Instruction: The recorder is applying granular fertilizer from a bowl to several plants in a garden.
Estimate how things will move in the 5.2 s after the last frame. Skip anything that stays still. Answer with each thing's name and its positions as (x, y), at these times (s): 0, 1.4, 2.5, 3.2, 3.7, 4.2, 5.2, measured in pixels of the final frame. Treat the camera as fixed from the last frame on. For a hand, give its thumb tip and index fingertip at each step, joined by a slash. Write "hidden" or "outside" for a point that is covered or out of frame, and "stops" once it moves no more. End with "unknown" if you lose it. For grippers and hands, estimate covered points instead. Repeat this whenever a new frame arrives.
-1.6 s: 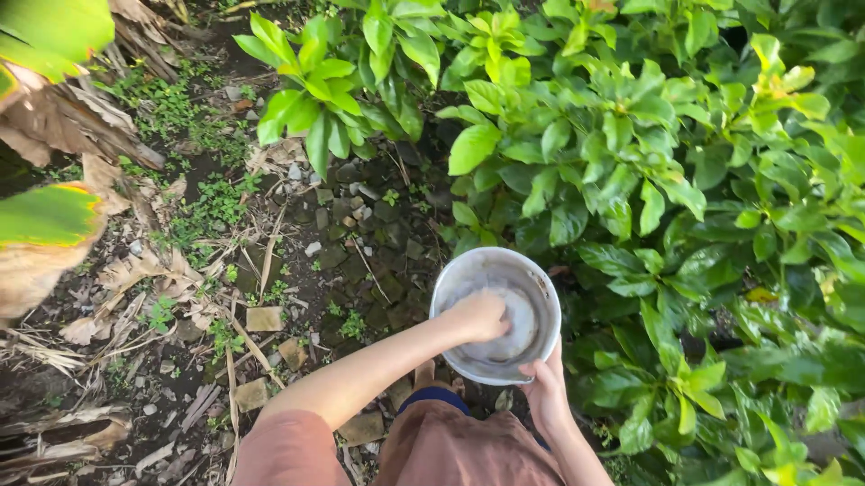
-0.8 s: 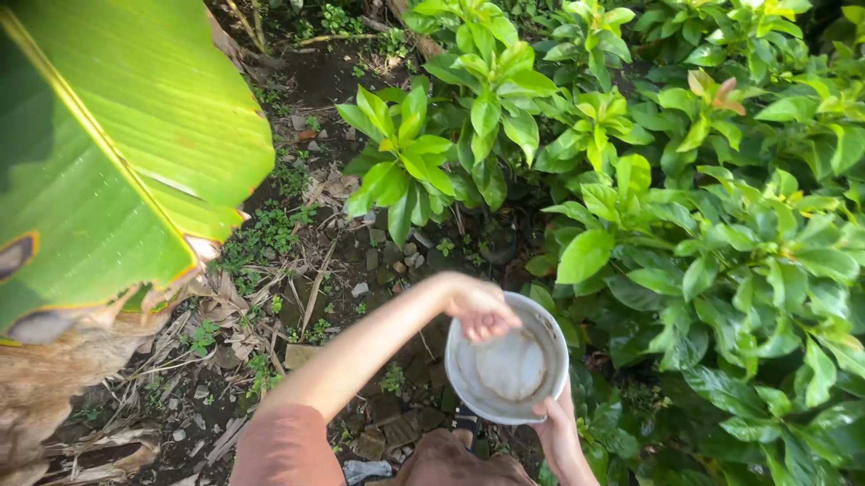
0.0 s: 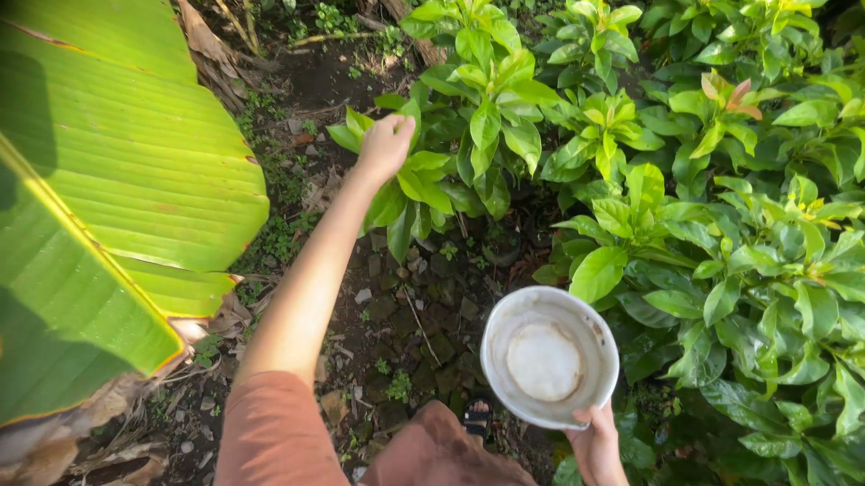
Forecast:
metal bowl with spout: (549, 356) (447, 295) (439, 213) (440, 201) (448, 194) (384, 278) (408, 242)
left hand: (409, 116)/(407, 135) (414, 325)/(406, 296) (419, 234)/(402, 231) (423, 223)/(400, 221) (427, 222)/(406, 215) (369, 308)/(352, 307) (382, 273)/(368, 264)
right hand: (576, 410)/(588, 367) (503, 259)/(499, 239) outside outside (430, 188)/(446, 206) (368, 113)/(400, 138) (392, 203)/(387, 204)

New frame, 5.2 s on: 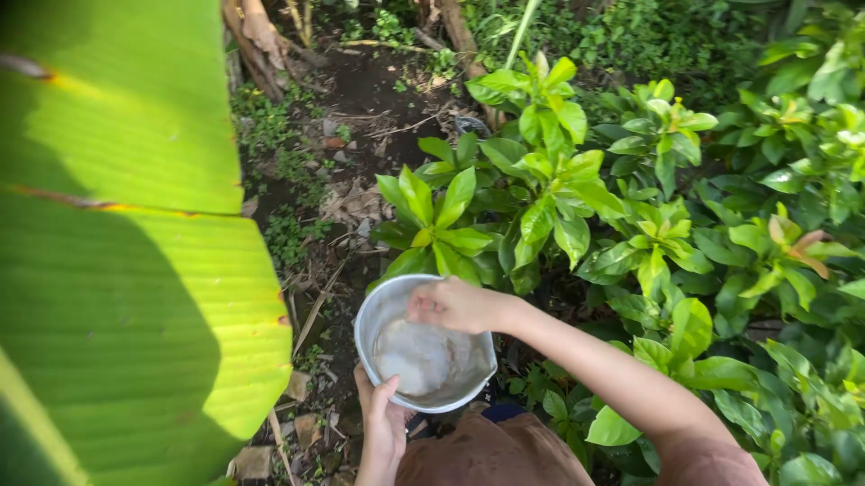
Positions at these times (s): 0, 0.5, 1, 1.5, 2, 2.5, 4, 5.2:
metal bowl with spout: (424, 343) (488, 323) (476, 314) (472, 311) (479, 304) (480, 308) (469, 276) (457, 321)
left hand: (391, 380)/(377, 355) (456, 346)/(431, 321) (443, 331)/(431, 310) (436, 330)/(424, 308) (446, 333)/(424, 308) (455, 337)/(423, 314) (440, 302)/(419, 288) (429, 352)/(410, 338)
right hand: (420, 318)/(412, 312) (468, 324)/(477, 337) (604, 112)/(602, 160) (633, 101)/(606, 98) (474, 277)/(459, 271) (452, 321)/(482, 347) (573, 31)/(542, 59) (470, 158)/(499, 179)

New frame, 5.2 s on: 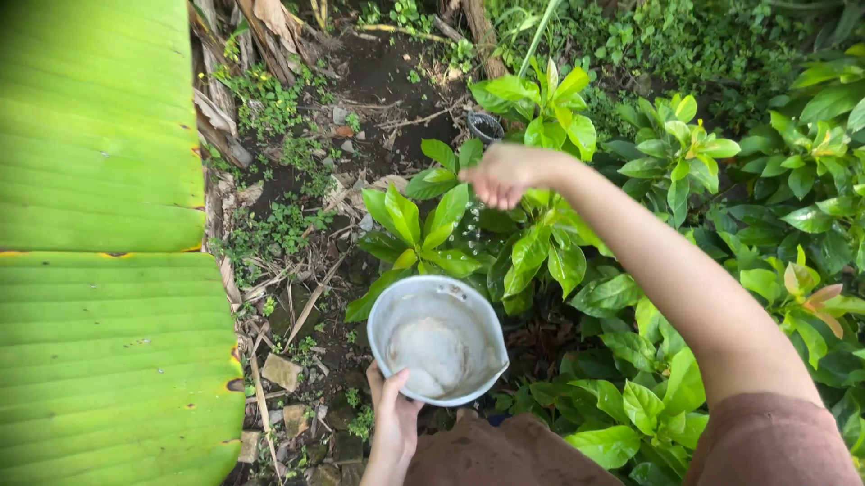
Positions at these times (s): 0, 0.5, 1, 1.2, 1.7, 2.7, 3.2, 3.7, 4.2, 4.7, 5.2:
metal bowl with spout: (435, 340) (416, 344) (433, 319) (451, 308) (496, 324) (506, 333) (508, 333) (521, 346) (537, 339) (557, 331) (560, 318)
left hand: (402, 372)/(388, 352) (383, 377)/(368, 361) (396, 351)/(379, 326) (410, 340)/(392, 308) (458, 355)/(430, 310) (473, 346)/(458, 319) (468, 352)/(452, 318) (483, 377)/(451, 320) (498, 359)/(477, 322) (520, 340)/(509, 303) (526, 326)/(513, 291)
right hand: (460, 174)/(490, 199) outside/(510, 26) (493, 78)/(489, 54) (467, 237)/(449, 234) (473, 338)/(495, 352) outside (743, 211)/(728, 180) (485, 328)/(490, 335) (554, 281)/(583, 358) outside outside

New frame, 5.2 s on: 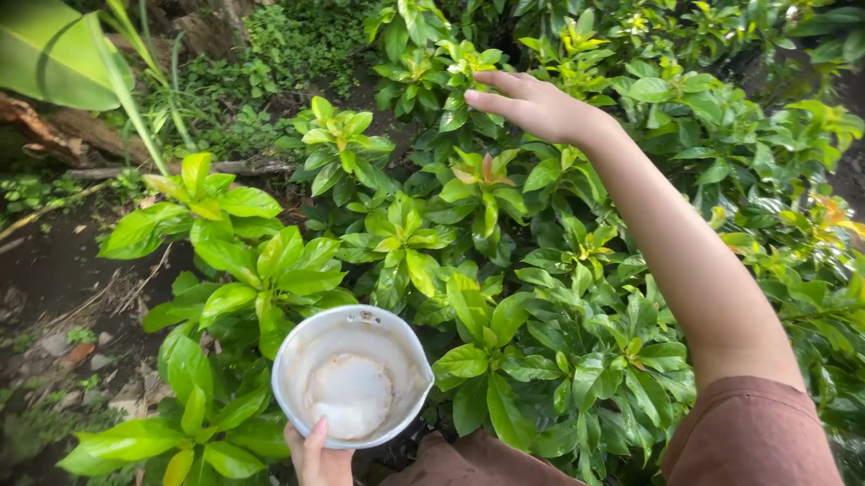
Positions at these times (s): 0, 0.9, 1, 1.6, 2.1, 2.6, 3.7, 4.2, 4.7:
metal bowl with spout: (351, 377) (323, 416) (318, 422) (330, 423) (334, 434) (339, 434) (378, 330) (352, 351) (340, 355)
left hand: (323, 424)/(301, 395) outside/(250, 447) outside/(243, 456) outside/(256, 456) outside/(261, 466) outside/(262, 463) (345, 372)/(329, 342) (317, 400)/(313, 367) (292, 418)/(308, 393)
right hand: (471, 101)/(482, 74) (249, 457)/(258, 443) (251, 458)/(263, 443) (293, 436)/(338, 464) (290, 439)/(327, 468) (316, 448)/(356, 467) (445, 193)/(459, 206) (494, 87)/(489, 108) (502, 27)/(482, 55)

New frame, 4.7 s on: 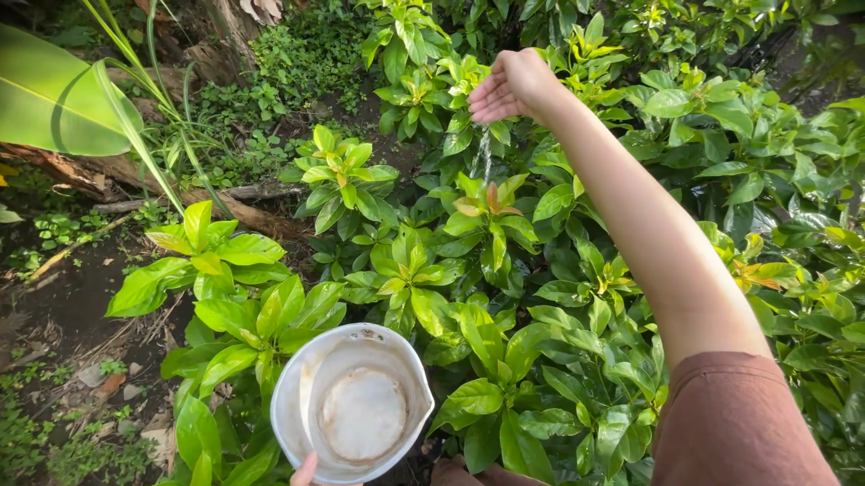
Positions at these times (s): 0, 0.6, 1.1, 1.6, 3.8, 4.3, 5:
metal bowl with spout: (351, 402) (367, 400) (361, 415) (342, 473) hidden outside outside
left hand: (304, 475)/(321, 443) (323, 452)/(334, 419) (323, 478)/(301, 433) outside unknown
right hand: (497, 66)/(478, 96) (515, 87)/(505, 123) (331, 280)/(329, 277) outside/(332, 482) (9, 474)/(92, 481) unknown

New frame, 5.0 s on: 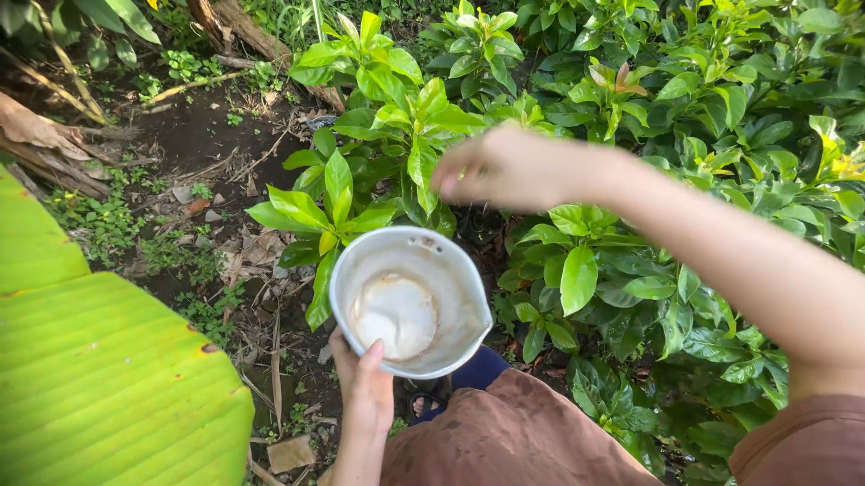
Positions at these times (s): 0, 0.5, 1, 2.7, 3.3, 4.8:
metal bowl with spout: (409, 302) (442, 240) (466, 130) (432, 125) (464, 80) (367, 184)
left hand: (376, 346)/(350, 314) (418, 263)/(380, 248) (437, 148)/(421, 145) (414, 136)/(387, 144) (450, 99)/(408, 102) (351, 207)/(327, 217)
right hand: (446, 190)/(440, 183) (426, 253)/(436, 268) (480, 100)/(502, 98) outside (459, 26)/(445, 29) outside

